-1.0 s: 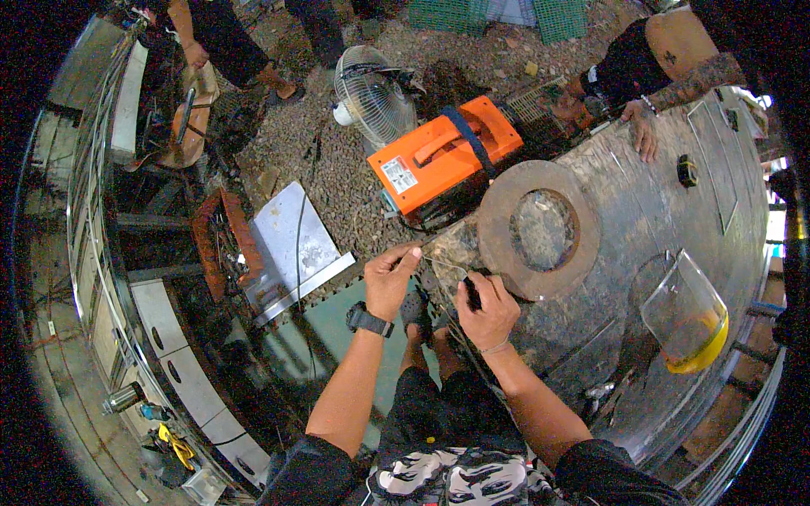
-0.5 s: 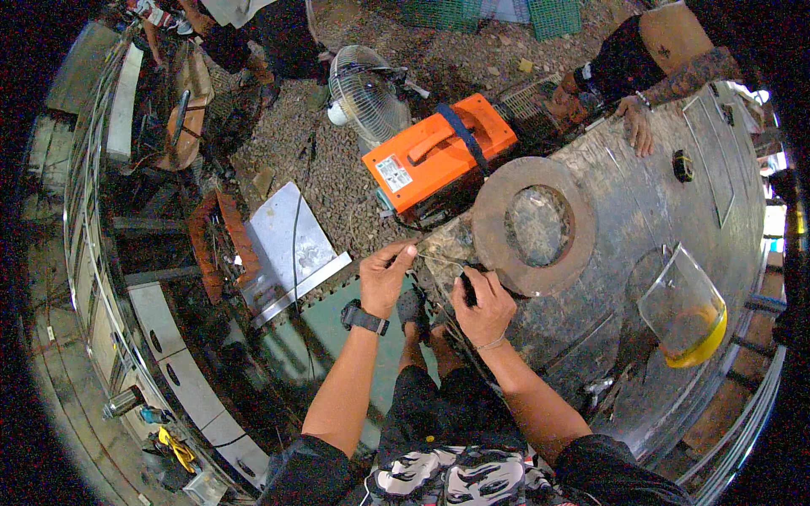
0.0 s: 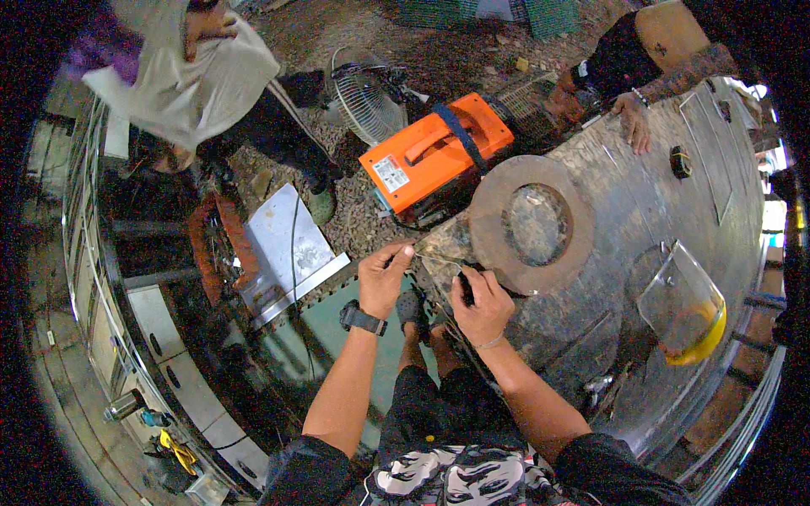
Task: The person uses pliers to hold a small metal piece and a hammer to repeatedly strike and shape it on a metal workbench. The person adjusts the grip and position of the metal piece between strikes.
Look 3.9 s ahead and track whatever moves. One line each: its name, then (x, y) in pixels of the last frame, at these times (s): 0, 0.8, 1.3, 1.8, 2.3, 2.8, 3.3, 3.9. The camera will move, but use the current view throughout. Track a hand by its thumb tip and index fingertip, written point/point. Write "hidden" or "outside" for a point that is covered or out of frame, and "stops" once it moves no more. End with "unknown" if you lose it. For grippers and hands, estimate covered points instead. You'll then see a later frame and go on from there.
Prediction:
small metal piece: (413, 252) (412, 255) (417, 250) (440, 271) (429, 296) (442, 319) (438, 310) (432, 284)
black tape measure: (466, 290) (466, 289) (467, 289) (468, 325) hidden hidden hidden hidden
thick rusty metal ring: (532, 224) (532, 224) (532, 224) (532, 224) (528, 226) (500, 291) stops
left hand: (409, 250)/(410, 246) (409, 251)/(411, 243) (418, 256)/(411, 239) (438, 273)/(441, 261) (426, 306)/(425, 291) (438, 330)/(434, 316) (436, 319)/(430, 304) (428, 292)/(425, 278)
right hand: (457, 280)/(467, 268) (457, 281)/(467, 269) (457, 282)/(468, 268) (461, 321)/(475, 296) (492, 288)/(512, 259) (455, 351)/(479, 322) (543, 364)/(559, 344) (595, 392)/(613, 384)

